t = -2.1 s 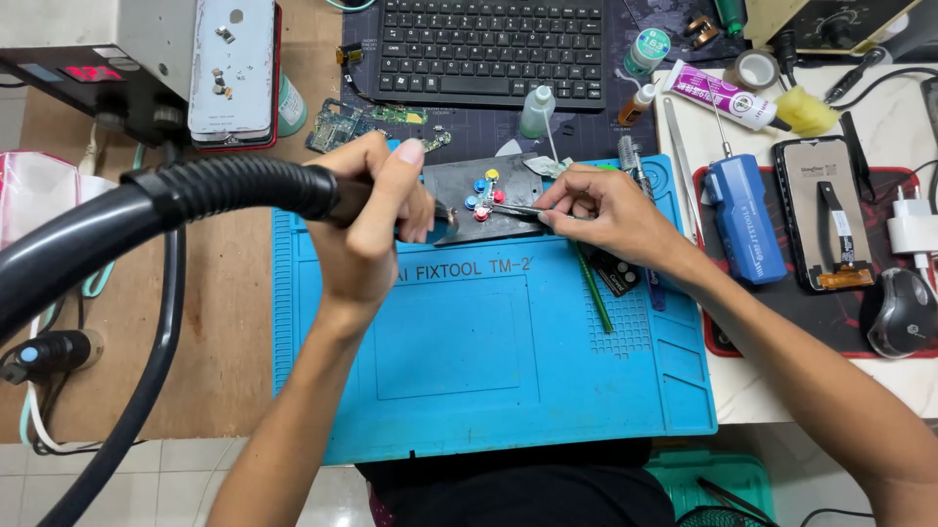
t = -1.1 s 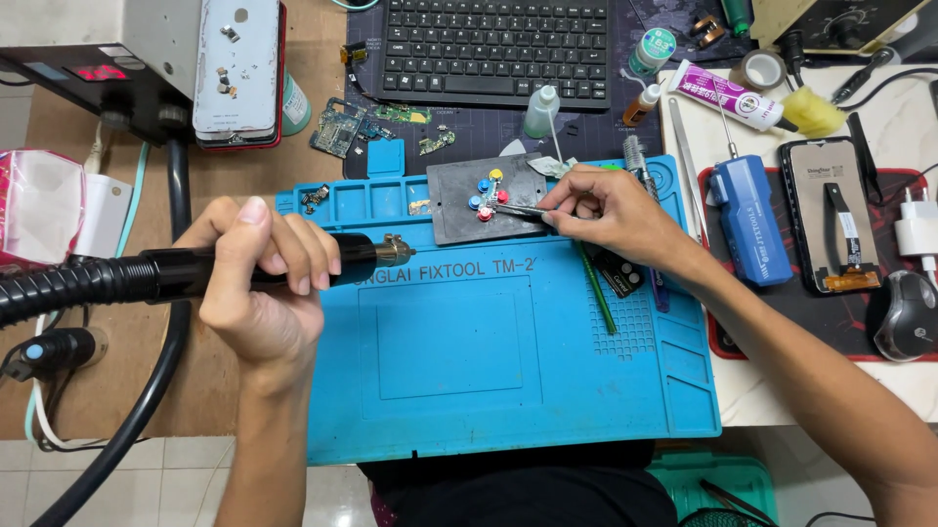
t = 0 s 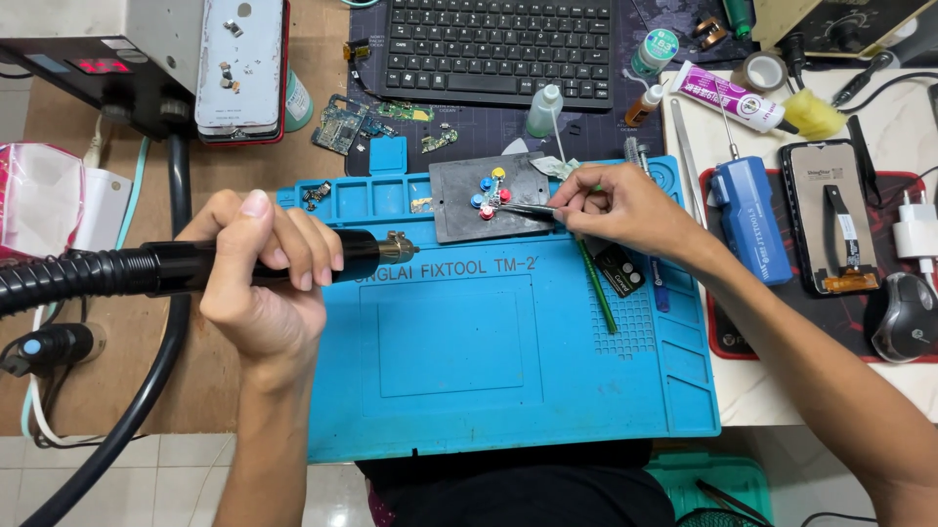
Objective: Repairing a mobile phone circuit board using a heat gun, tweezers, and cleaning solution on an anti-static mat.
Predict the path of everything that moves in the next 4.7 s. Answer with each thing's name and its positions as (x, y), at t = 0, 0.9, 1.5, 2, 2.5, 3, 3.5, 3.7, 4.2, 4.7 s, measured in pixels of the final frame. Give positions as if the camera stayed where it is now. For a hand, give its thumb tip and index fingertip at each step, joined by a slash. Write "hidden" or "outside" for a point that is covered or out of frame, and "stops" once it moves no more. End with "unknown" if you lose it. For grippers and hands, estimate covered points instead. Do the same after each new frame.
black heat gun with hose: (267, 261) (264, 263) (200, 290) (187, 295) (174, 291) (176, 290) (177, 290) (175, 291) (188, 290) (233, 278)
metal tweezers: (551, 212) (564, 196) (487, 178) (437, 148) (458, 131) (438, 142) (421, 141) (420, 139) (445, 150) (503, 202)
tiny metal connector: (495, 205) (512, 182) (436, 175) (388, 150) stops
tiny metal connector: hidden hidden hidden hidden hidden hidden hidden hidden (391, 140) (431, 187)
left hand: (265, 204)/(272, 266) (250, 206)/(259, 272) (170, 236)/(187, 293) (157, 246)/(174, 300) (146, 241)/(162, 293) (144, 244)/(161, 298) (139, 244)/(158, 298) (137, 245)/(156, 300) (156, 243)/(173, 297) (201, 231)/(217, 286)
right hand: (563, 217)/(552, 215) (565, 203)/(558, 198) (495, 185)/(495, 171) (453, 143)/(446, 144) (457, 132)/(457, 121) (420, 152)/(424, 134) (409, 148)/(411, 133) (405, 146)/(410, 131) (431, 158)/(423, 139) (514, 214)/(502, 186)

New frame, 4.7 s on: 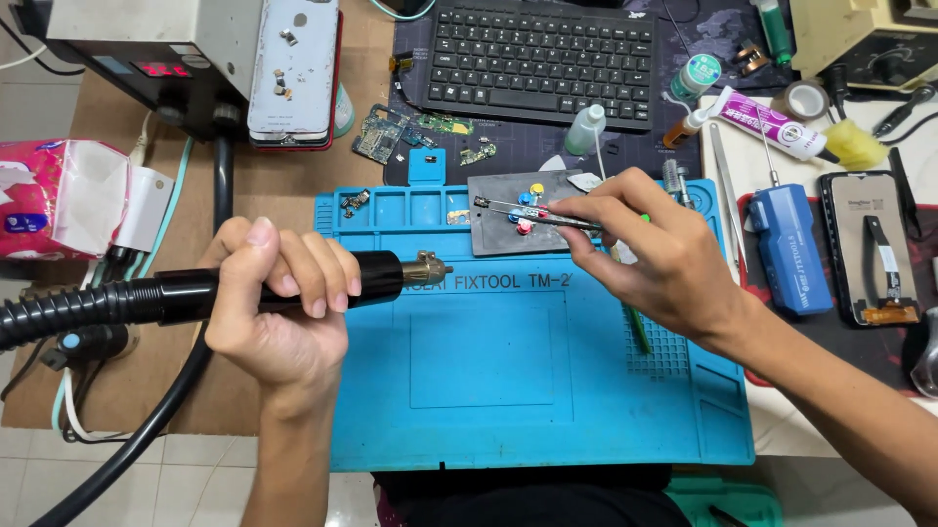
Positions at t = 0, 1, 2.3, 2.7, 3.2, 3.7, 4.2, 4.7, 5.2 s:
black heat gun with hose: (296, 284) (332, 284) (455, 204) (465, 201) (458, 202) (446, 209) (443, 211) (486, 177) (508, 166)
metal tweezers: (554, 218) (616, 238) (667, 211) (639, 227) (636, 228) (635, 228) (653, 232) (677, 248) (636, 279)
tiny metal connector: (481, 201) (557, 230) (563, 230) (563, 230) (563, 230) (565, 228) (574, 230) stops
left hand: (269, 237)/(281, 292) (300, 232)/(309, 291) (472, 137)/(452, 203) (485, 136)/(465, 200) (477, 137)/(457, 202) (464, 144)/(443, 210) (459, 149)/(440, 212) (530, 118)/(500, 187) (558, 108)/(513, 171)
right hand: (564, 231)/(555, 203) (626, 231)/(619, 251) (633, 221)/(631, 203) (609, 234)/(608, 218) (601, 235)/(600, 221) (607, 235)/(604, 225) (626, 232)/(622, 219) (657, 249)/(647, 239) (644, 290)/(632, 278)

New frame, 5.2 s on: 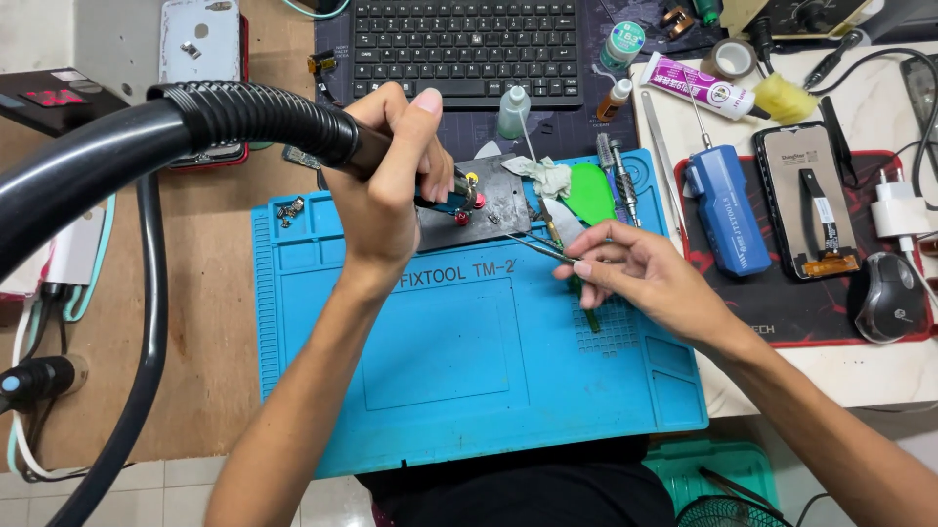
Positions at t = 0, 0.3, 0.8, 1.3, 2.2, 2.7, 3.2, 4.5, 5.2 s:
metal tweezers: (572, 259) (568, 252) (547, 250) (546, 247) (552, 212) (558, 206) stops
right hand: (580, 269)/(569, 258) (568, 250)/(551, 262) (551, 242)/(531, 270) (543, 239)/(530, 267) (560, 210)/(551, 215) (569, 207)/(557, 207) (569, 209)/(558, 211) (572, 210)/(562, 211) (573, 208)/(565, 208)

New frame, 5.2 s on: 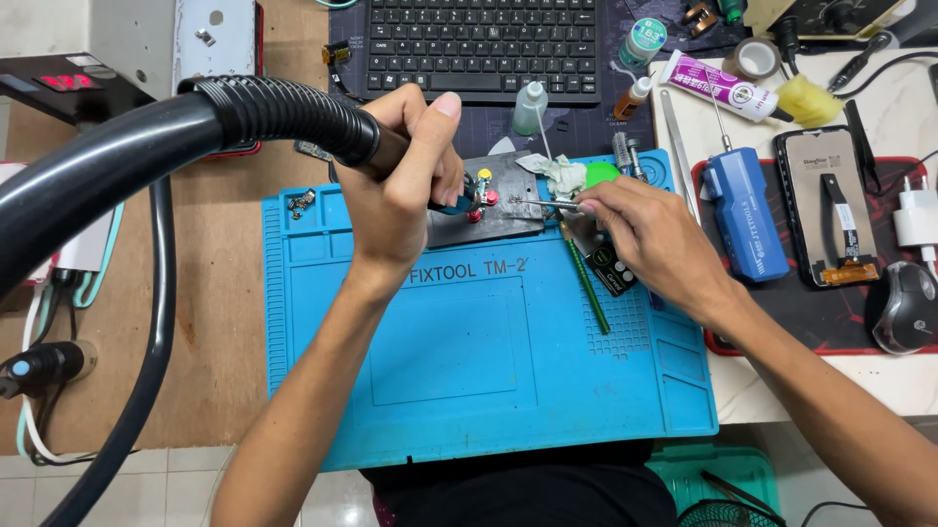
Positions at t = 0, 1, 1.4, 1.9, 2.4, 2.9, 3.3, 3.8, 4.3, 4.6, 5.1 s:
metal tweezers: (580, 208) (580, 207) (582, 208) (589, 200) (603, 102) (584, 85) (605, 108) (604, 125) (583, 174) (577, 188) (572, 213)
left hand: (452, 102)/(418, 171) (469, 107)/(434, 175) (469, 104)/(435, 169) (462, 107)/(430, 177) (460, 112)/(427, 183) (447, 116)/(415, 187) (459, 114)/(422, 184) (463, 117)/(429, 189) (459, 116)/(447, 193) (460, 116)/(448, 192) (464, 113)/(426, 181)
right hand: (591, 208)/(582, 208) (589, 208)/(582, 209) (588, 210)/(582, 209) (593, 200)/(581, 198) (605, 83)/(584, 103) (585, 68)/(571, 89) (611, 94)/(594, 118) (609, 116)/(603, 148) (594, 172)/(586, 197) (590, 185)/(581, 201) (575, 209)/(570, 236)

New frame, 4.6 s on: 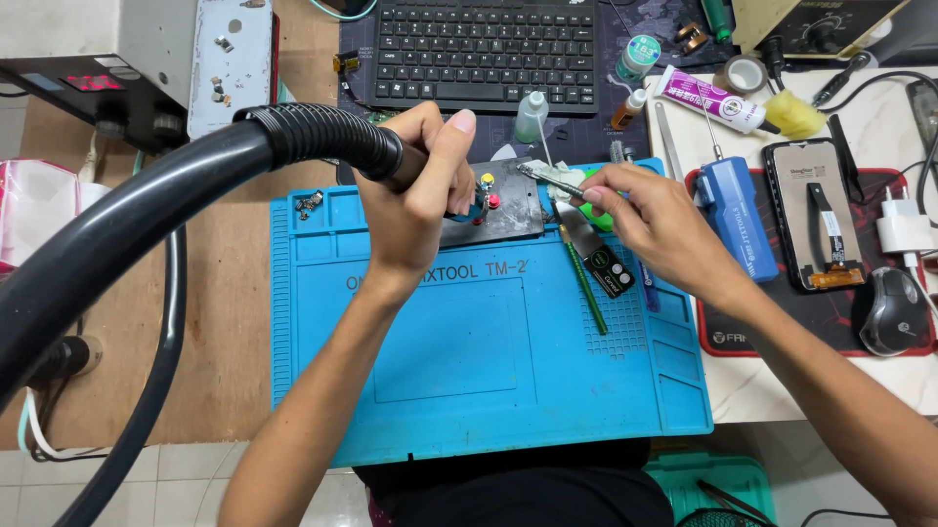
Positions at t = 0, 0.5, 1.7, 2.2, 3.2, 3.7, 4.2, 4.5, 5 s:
black heat gun with hose: (427, 170) (431, 163) (416, 170) (414, 170) (412, 170) stops
metal tweezers: (577, 190) (573, 214) (541, 216) (539, 216) (538, 215) (545, 211) (537, 211) stops
tiny metal connector: hidden (514, 200) (483, 207) stops
left hand: (472, 115)/(458, 187) (476, 112)/(438, 176) (458, 113)/(429, 182) (458, 112)/(427, 180) (455, 113)/(424, 182) (455, 113)/(426, 184) (456, 110)/(424, 180) (455, 112)/(427, 182) (449, 112)/(419, 183)
right hand: (590, 188)/(581, 204) (575, 210)/(571, 237) (544, 213)/(546, 222) (543, 213)/(542, 219) (540, 214)/(541, 215) (548, 210)/(545, 212) (540, 209)/(539, 211) stops

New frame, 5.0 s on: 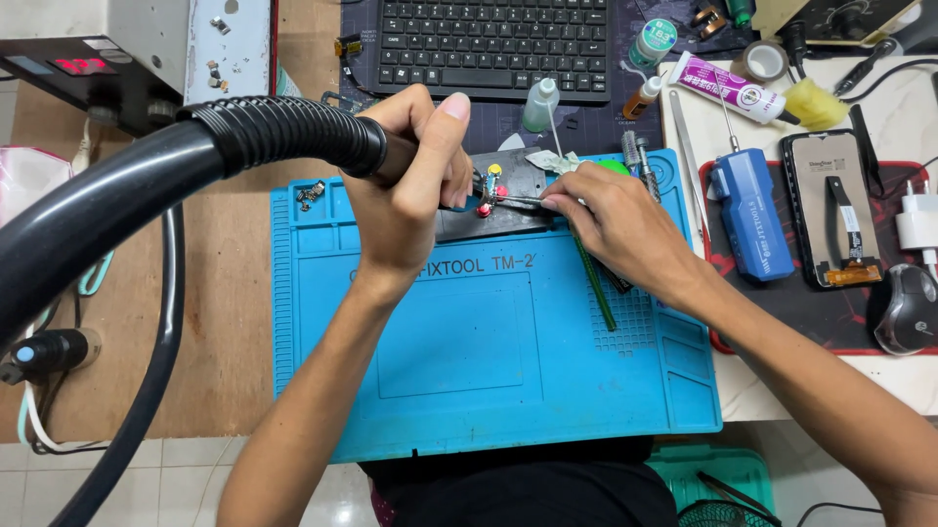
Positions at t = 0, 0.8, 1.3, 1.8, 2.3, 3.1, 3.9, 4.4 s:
right hand: (549, 201)/(548, 203) (551, 201)/(548, 201) (551, 201)/(548, 201) (551, 199)/(548, 201) (554, 202)/(551, 210) (549, 198)/(553, 221) (549, 200)/(547, 208) (548, 199)/(547, 210)

